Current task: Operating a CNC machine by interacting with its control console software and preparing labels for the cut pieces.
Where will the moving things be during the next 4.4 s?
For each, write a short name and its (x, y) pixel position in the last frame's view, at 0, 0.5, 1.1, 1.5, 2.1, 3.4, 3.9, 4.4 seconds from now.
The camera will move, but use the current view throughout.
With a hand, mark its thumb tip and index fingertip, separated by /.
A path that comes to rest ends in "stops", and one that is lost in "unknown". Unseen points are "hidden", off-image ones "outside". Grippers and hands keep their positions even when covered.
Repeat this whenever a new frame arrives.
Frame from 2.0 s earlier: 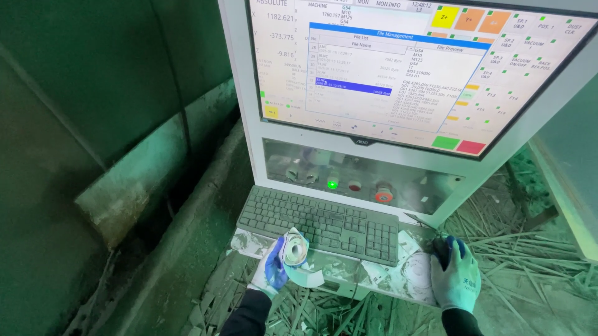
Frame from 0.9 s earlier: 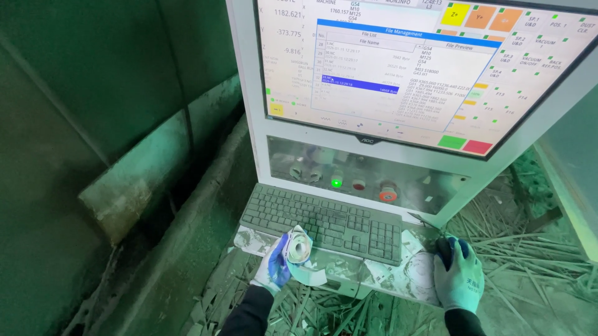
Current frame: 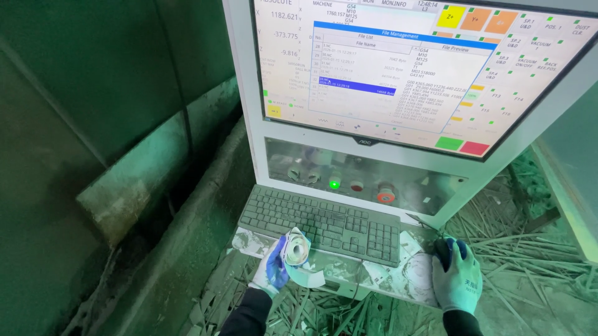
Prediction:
roll of white labels: (296, 249) (296, 249) (297, 250) (298, 250) (298, 251) (371, 257) (389, 260) (398, 262)
black computer mouse: (445, 253) (445, 253) (446, 253) (446, 254) (447, 254) (471, 282) stops
left hand: (283, 239)/(293, 233) (283, 239)/(293, 233) (284, 239)/(295, 233) (284, 239)/(296, 234) (283, 240)/(294, 234) (367, 256)/(370, 247) (385, 260)/(386, 246) (372, 288)/(389, 232)
right hand: (435, 258)/(454, 242) (435, 257)/(454, 242) (435, 258)/(453, 240) (436, 257)/(454, 239) (436, 258)/(454, 241) (351, 281)/(363, 209) (380, 290)/(386, 222) (385, 286)/(393, 228)

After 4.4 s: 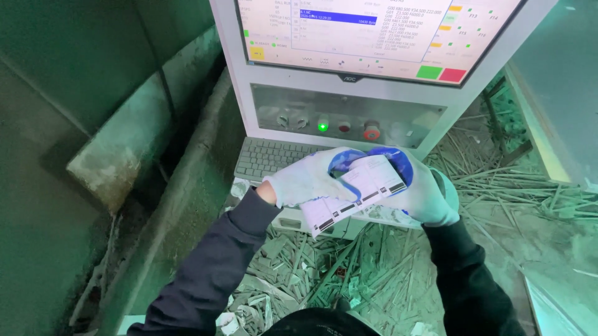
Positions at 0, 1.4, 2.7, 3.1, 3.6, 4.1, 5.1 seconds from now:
roll of white labels: (376, 177) (407, 172) (415, 177) (429, 185) (429, 184) (409, 176) (411, 183)
left hand: (354, 200)/(367, 154) (290, 169)/(299, 139) (295, 172)/(305, 135) (316, 167)/(328, 137) (314, 164)/(324, 134) (290, 162)/(299, 135) (289, 178)/(297, 152)
right hand: (365, 199)/(371, 150) (407, 193)/(415, 148) (428, 205)/(428, 152) (431, 216)/(437, 159) (441, 210)/(441, 160) (417, 203)/(420, 150) (417, 204)/(416, 158)

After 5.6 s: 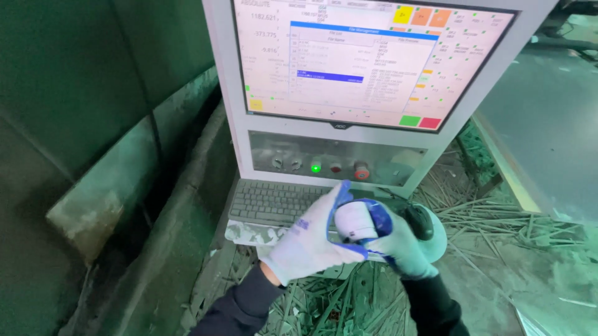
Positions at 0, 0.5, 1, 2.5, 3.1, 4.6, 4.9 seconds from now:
roll of white labels: (355, 222) (351, 229) (334, 239) (289, 241) stops
black computer mouse: (420, 222) (420, 222) (420, 222) (411, 214) (409, 212) (415, 213) (415, 211)
left hand: (358, 255)/(341, 180) (362, 254)/(339, 205) (340, 251)/(326, 216) (287, 245)/(288, 238) (285, 246)/(285, 236) stops
right hand: (354, 246)/(356, 199) (356, 242)/(360, 215) (366, 242)/(362, 218) (402, 217)/(410, 202) (401, 217)/(410, 203) (405, 215)/(415, 203) (407, 215)/(416, 203)

